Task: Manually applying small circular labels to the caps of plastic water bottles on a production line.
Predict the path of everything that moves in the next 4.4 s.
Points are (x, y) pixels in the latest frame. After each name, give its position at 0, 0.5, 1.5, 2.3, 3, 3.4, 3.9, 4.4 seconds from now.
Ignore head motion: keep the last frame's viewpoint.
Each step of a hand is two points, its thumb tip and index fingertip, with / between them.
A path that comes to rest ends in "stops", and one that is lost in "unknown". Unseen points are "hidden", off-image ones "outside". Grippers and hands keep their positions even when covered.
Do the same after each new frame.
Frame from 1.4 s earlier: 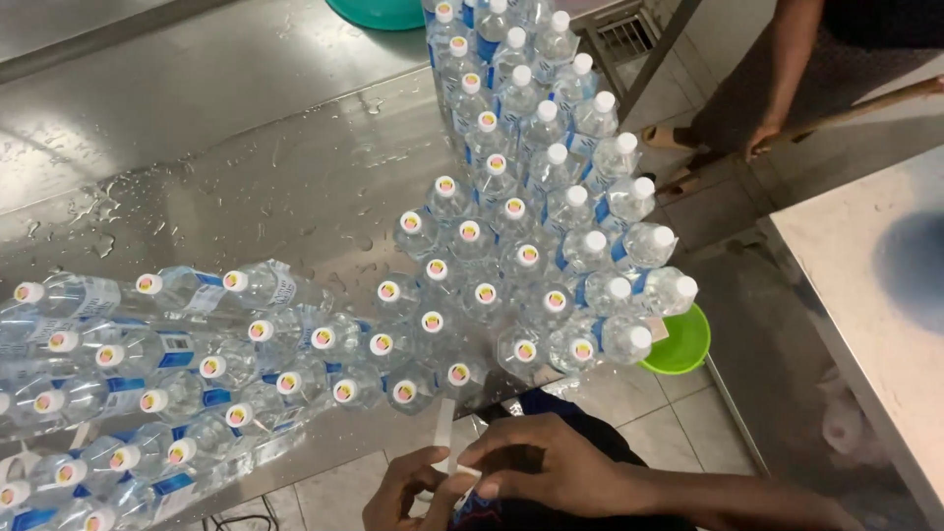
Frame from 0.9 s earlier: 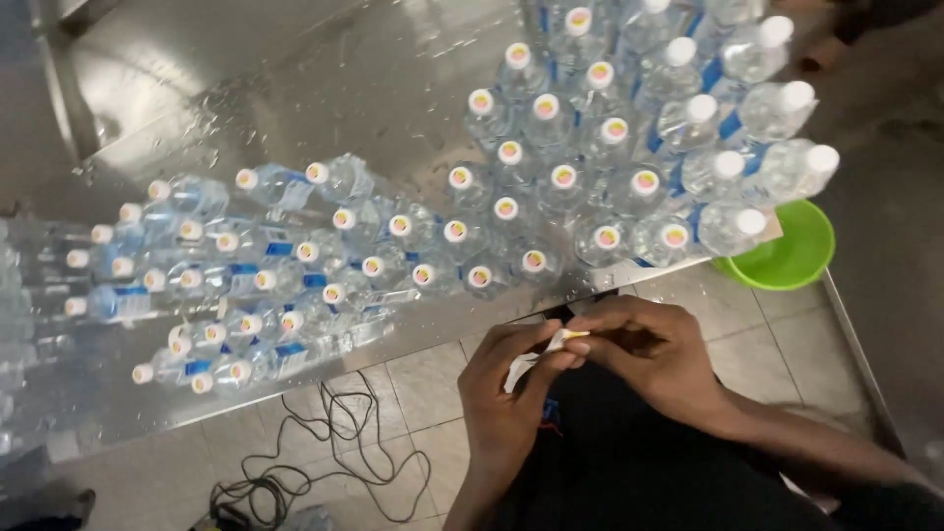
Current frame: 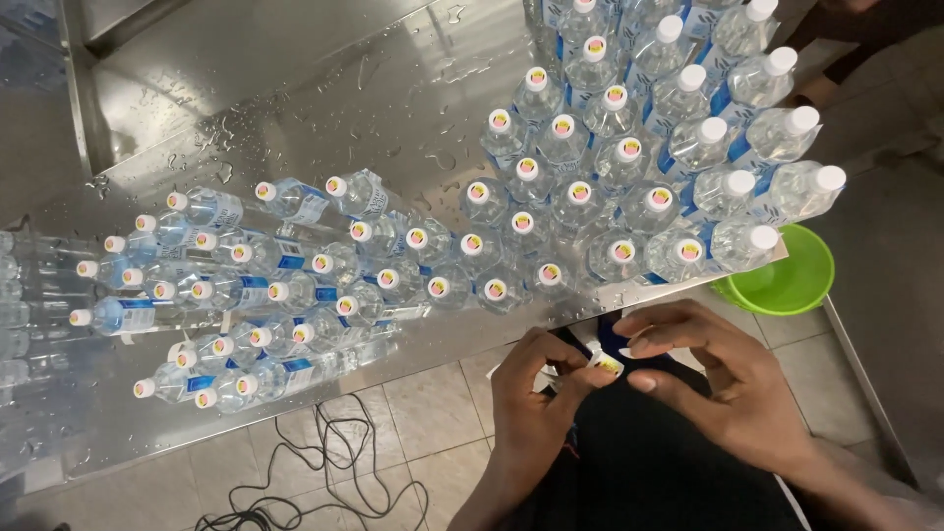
white strip of round stickers: (599, 361) (607, 369) (685, 297) (723, 291) (662, 373) (663, 375) (653, 378) (616, 397)
round yellow-pink sticker: hidden (624, 350) (697, 290) (744, 281) (777, 229) (757, 229) stops
round yellow-pink sticker: (616, 328) (633, 321) (724, 250) (766, 242) (787, 211) (767, 205) (769, 198) (748, 157)
left hand: (608, 367)/(585, 375) (607, 361)/(609, 347) (688, 306)/(678, 287) (725, 296)/(715, 280) (679, 350)/(651, 366) (679, 355)/(657, 370) (670, 354)/(644, 369) (622, 375)/(602, 392)
right hand: (636, 380)/(632, 355) (628, 361)/(645, 325) (711, 296)/(749, 251) (753, 286)/(793, 239) (782, 228)/(803, 185) (759, 227)/(770, 197) (762, 210)/(788, 177) (744, 168)/(761, 128)

